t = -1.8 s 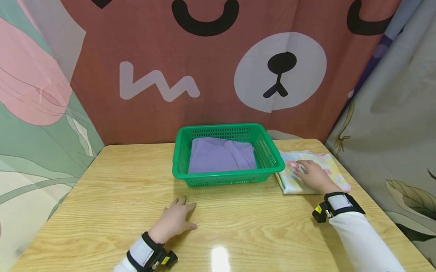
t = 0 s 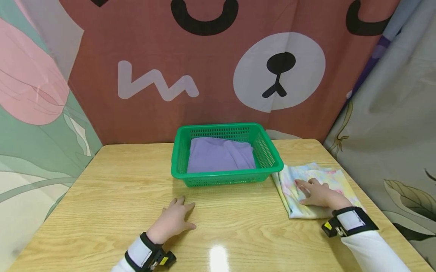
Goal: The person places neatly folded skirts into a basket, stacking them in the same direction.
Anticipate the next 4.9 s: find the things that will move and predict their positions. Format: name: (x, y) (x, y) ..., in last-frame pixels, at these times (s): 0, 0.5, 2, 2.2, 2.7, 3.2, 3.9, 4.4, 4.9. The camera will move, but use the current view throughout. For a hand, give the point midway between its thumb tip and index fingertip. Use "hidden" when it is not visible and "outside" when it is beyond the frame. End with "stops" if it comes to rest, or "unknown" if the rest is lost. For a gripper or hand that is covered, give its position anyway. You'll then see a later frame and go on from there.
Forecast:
folded pastel floral skirt: (315, 190) (315, 199) (272, 216) (268, 217) (256, 218) (237, 224) stops
right hand: (300, 191) (300, 202) (256, 223) (251, 223) (237, 226) (217, 233) (221, 226) (266, 197) (265, 198)

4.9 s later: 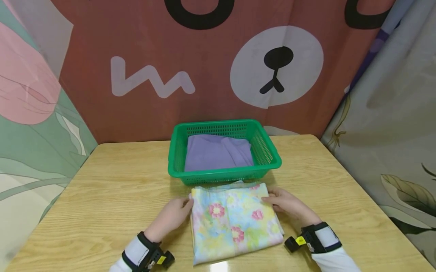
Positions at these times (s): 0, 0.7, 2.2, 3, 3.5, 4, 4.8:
folded pastel floral skirt: (234, 220) (233, 220) (227, 187) (226, 152) (226, 143) (224, 146) (221, 150)
left hand: (196, 203) (211, 202) (197, 181) (190, 149) (190, 141) (193, 142) (195, 148)
right hand: (263, 196) (249, 204) (251, 181) (253, 143) (253, 141) (250, 137) (241, 153)

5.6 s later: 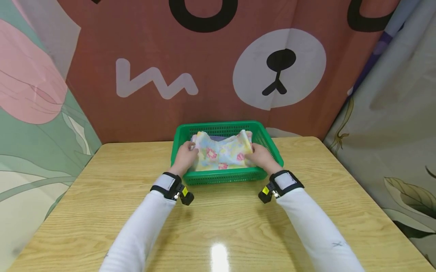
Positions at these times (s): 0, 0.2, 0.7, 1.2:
left hand: (197, 146) (201, 147) (206, 158) (194, 152)

